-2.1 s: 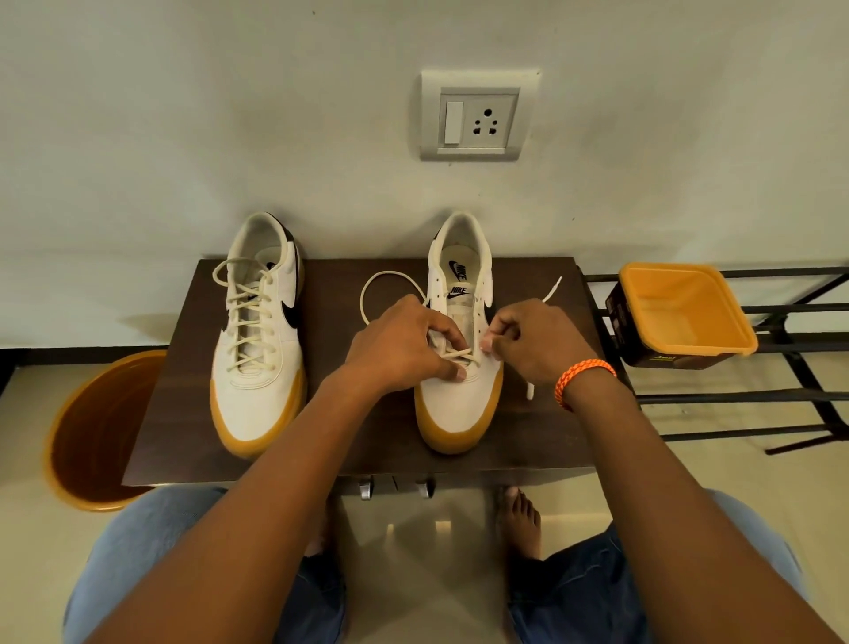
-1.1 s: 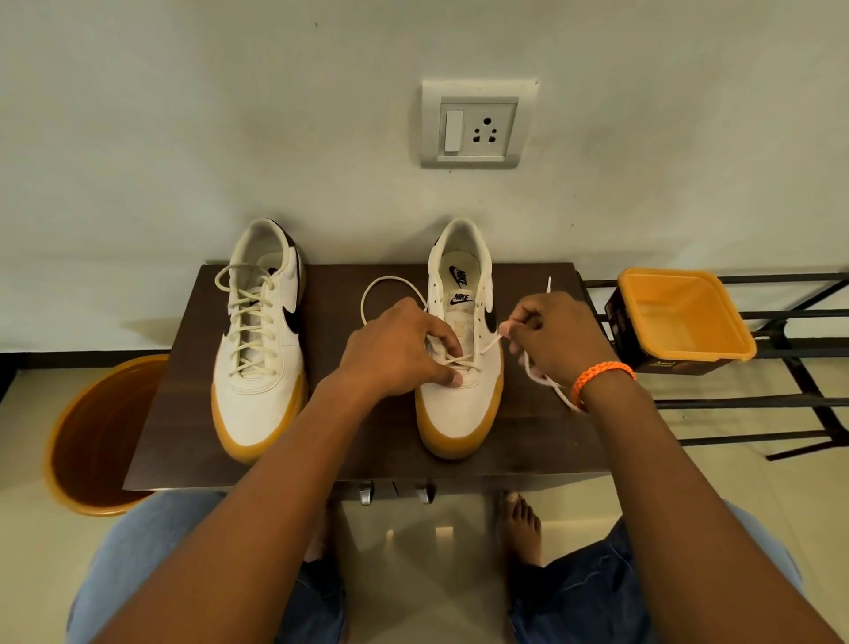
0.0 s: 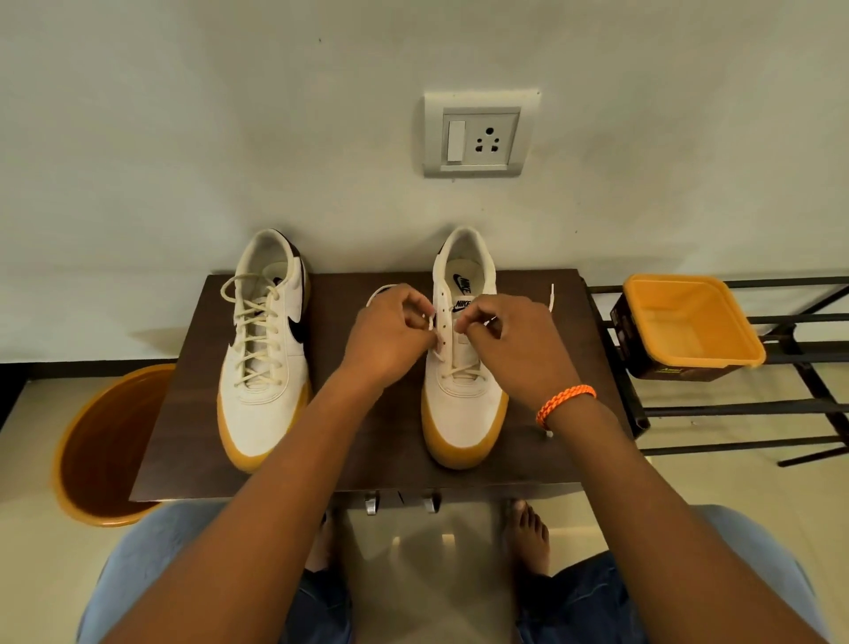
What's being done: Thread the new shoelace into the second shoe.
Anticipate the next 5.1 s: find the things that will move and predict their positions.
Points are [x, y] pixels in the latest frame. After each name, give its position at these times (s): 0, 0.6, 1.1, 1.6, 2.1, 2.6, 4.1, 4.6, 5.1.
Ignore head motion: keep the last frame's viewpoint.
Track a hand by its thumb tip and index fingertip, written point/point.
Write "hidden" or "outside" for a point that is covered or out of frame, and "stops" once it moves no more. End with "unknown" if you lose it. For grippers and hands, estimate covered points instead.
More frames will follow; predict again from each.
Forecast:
white shoelace: [459, 364] [481, 289] [500, 358] [395, 361] [466, 300] [476, 359] [480, 352] [481, 354] [499, 339]
left hand: [441, 335]/[432, 313] [452, 298]/[447, 268] [460, 308]/[465, 325] [404, 245]/[433, 281] [442, 270]/[463, 255] [467, 288]/[475, 288] [470, 342]/[475, 341] [472, 343]/[485, 344] [499, 361]/[480, 342]
right hand: [472, 322]/[458, 327] [539, 244]/[505, 239] [548, 275]/[523, 284] [403, 378]/[394, 396] [472, 304]/[454, 293] [481, 296]/[479, 290] [498, 350]/[489, 333] [497, 349]/[494, 339] [521, 310]/[514, 310]

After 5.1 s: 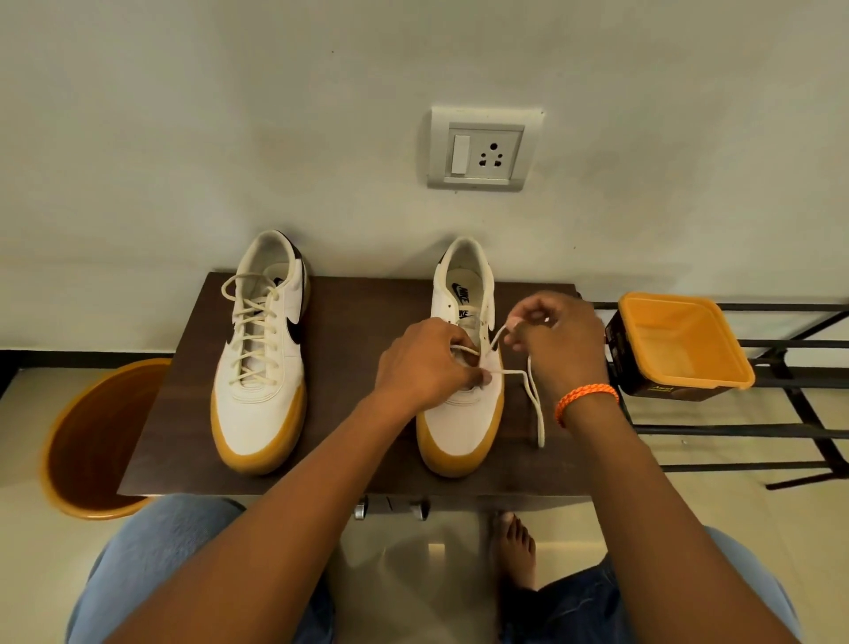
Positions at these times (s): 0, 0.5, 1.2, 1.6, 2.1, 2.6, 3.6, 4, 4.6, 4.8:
white shoelace: [494, 351] [490, 362] [496, 354] [486, 363] [486, 367] [491, 356] [496, 353] [498, 350] [475, 308] [465, 362]
left hand: [493, 372]/[475, 353] [491, 367]/[479, 348] [470, 342]/[478, 344] [459, 344]/[487, 340] [452, 343]/[489, 344] [450, 348]/[492, 348] [447, 340]/[492, 342] [451, 324]/[476, 318] [429, 287]/[447, 291] [415, 342]/[419, 338]
right hand: [517, 323]/[510, 322] [490, 349]/[493, 346] [509, 328]/[510, 329] [492, 348]/[494, 349] [488, 351]/[493, 352] [498, 333]/[503, 338] [513, 332]/[510, 336] [520, 307]/[512, 302] [519, 280]/[503, 287] [490, 333]/[482, 332]

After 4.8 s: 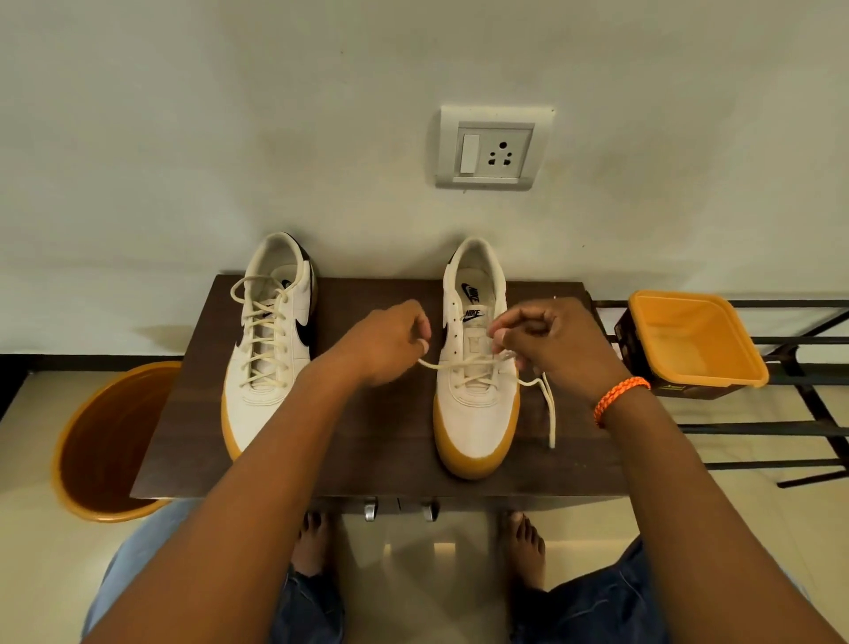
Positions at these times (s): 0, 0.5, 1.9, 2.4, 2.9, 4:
white shoelace: [475, 363] [474, 376] [528, 308] [516, 327] [497, 355] [516, 365]
left hand: [424, 343]/[428, 339] [385, 372]/[396, 355] [506, 309]/[522, 292] [462, 329]/[480, 315] [495, 324]/[492, 291] [476, 309]/[486, 299]
right hand: [501, 333]/[492, 333] [529, 366]/[523, 358] [558, 288]/[561, 291] [611, 251]/[611, 280] [491, 320]/[479, 316] [529, 347]/[528, 354]

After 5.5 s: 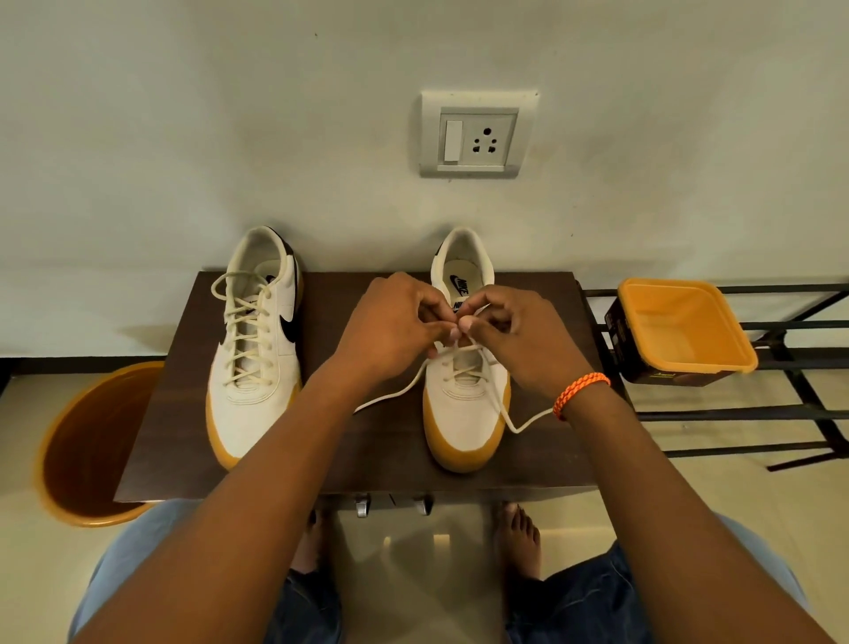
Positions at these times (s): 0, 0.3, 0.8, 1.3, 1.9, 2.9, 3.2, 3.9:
left hand: [457, 329]/[457, 328] [454, 327]/[451, 326] [449, 351]/[440, 343] [449, 352]/[440, 343] [451, 354]/[440, 344] [448, 314]/[426, 319] [447, 327]/[443, 334] [450, 329]/[437, 338]
right hand: [464, 320]/[461, 318] [460, 329]/[456, 319] [460, 343]/[461, 337] [452, 346]/[454, 337] [456, 345]/[455, 340] [477, 328]/[464, 340] [491, 327]/[476, 342] [492, 323]/[486, 333]

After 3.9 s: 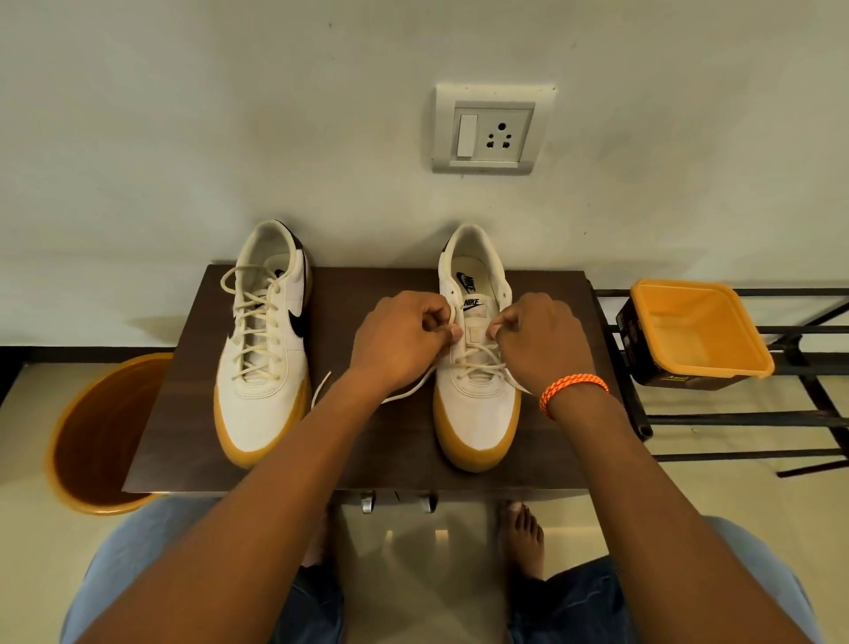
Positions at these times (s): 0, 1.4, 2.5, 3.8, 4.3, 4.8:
white shoelace: [474, 363] [462, 356] [458, 357] [450, 350] [460, 345] [461, 350]
left hand: [460, 327]/[446, 336] [456, 337]/[442, 342] [456, 330]/[445, 336] [423, 306]/[420, 310] [400, 283]/[404, 294] [350, 285]/[336, 278]
right hand: [502, 322]/[496, 332] [477, 327]/[475, 329] [463, 351]/[472, 349] [489, 333]/[468, 330] [522, 270]/[523, 265] [616, 227]/[605, 205]

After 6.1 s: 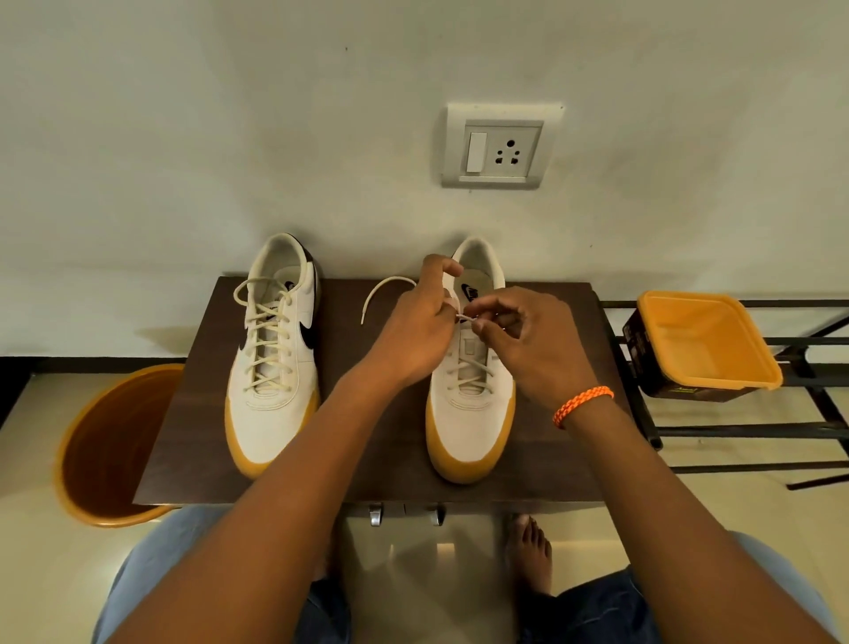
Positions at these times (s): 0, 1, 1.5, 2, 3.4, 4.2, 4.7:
white shoelace: [470, 359] [461, 355] [460, 355] [447, 346] [451, 341] [442, 333] [457, 339]
left hand: [448, 298]/[462, 268] [452, 333]/[447, 332] [456, 337]/[450, 334] [420, 281]/[424, 281] [452, 304]/[445, 306] [424, 264]/[421, 272] [459, 331]/[445, 337]
right hand: [475, 321]/[468, 305] [471, 338]/[467, 336] [461, 342]/[459, 326] [468, 350]/[465, 337] [466, 341]/[469, 329] stops

